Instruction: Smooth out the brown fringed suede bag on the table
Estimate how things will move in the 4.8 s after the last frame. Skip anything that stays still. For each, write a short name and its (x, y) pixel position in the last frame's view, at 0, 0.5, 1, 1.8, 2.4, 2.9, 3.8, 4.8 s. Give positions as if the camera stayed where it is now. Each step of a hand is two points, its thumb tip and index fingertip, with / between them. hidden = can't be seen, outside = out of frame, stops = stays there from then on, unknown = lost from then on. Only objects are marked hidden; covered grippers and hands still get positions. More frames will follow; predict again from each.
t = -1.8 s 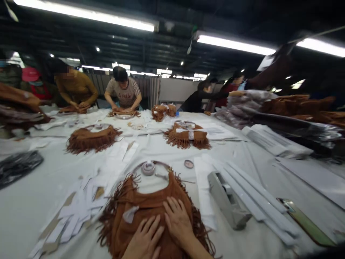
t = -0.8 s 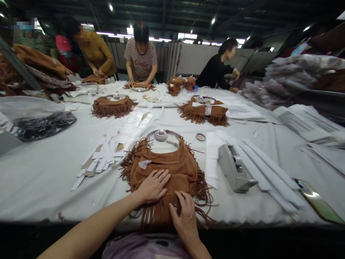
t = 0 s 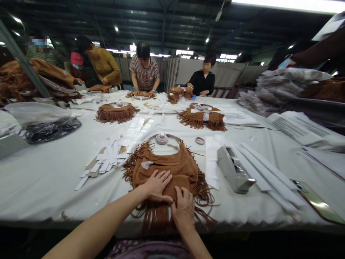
left hand: (171, 199)/(173, 175) (158, 205)/(172, 176) (157, 202)/(173, 176) (161, 203)/(174, 177) (160, 197)/(173, 176) (160, 205)/(172, 175) (161, 212)/(175, 175) (163, 203)/(172, 177)
right hand: (176, 200)/(176, 187) (209, 210)/(199, 199) (219, 221)/(212, 207) (180, 211)/(175, 200) (175, 204)/(171, 203) (211, 218)/(207, 214) (213, 223)/(204, 202) (160, 209)/(157, 210)

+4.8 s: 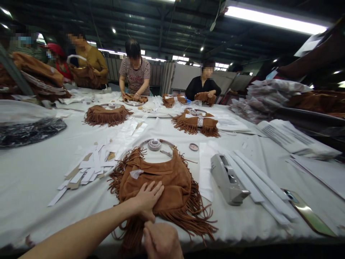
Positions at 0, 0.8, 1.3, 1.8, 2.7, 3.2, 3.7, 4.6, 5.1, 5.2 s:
white tissue paper strip: hidden hidden hidden hidden (208, 162) (208, 162) (206, 156) (198, 196) (201, 208) (202, 209)
left hand: (151, 218)/(163, 187) (154, 198)/(163, 184) (159, 193)/(168, 187) (158, 194)/(168, 187) unknown
right hand: (146, 229)/(143, 230) (170, 179)/(168, 180) (170, 181)/(169, 183) (227, 177)/(225, 180) (201, 154)/(204, 153) (211, 161)/(207, 162) (209, 154)/(207, 154) (211, 211)/(204, 196) (199, 205)/(199, 204) (199, 203)/(200, 203)

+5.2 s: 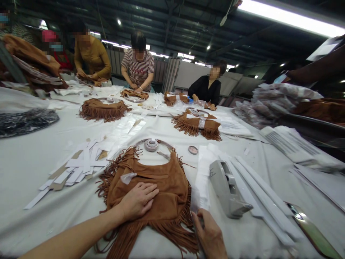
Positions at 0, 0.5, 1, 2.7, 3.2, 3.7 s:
white tissue paper strip: (197, 222) (199, 224) (202, 229) hidden (146, 221) (139, 230)
left hand: (151, 199)/(161, 190) (151, 200)/(160, 190) (152, 199)/(160, 190) (154, 210)/(152, 205) (139, 218)/(149, 204) (132, 210)/(146, 205)
right hand: (194, 214)/(195, 214) (191, 185)/(190, 184) (191, 184)/(191, 185) unknown

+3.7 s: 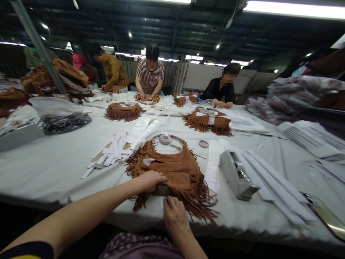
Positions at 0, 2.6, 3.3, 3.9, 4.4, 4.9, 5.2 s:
white tissue paper strip: (161, 201) (161, 219) (165, 215) (168, 220) (168, 215) stops
left hand: (155, 184)/(166, 182) (170, 152)/(169, 154) (168, 148)/(167, 147) (167, 144)/(166, 145) (168, 183)/(171, 168) (168, 193)/(166, 181) (174, 189)/(175, 179)
right hand: (166, 207)/(163, 199) (172, 243)/(165, 218) (174, 221)/(170, 211) (169, 230)/(168, 206) (183, 202)/(181, 190) (177, 186)/(179, 177) (176, 187)/(177, 182)

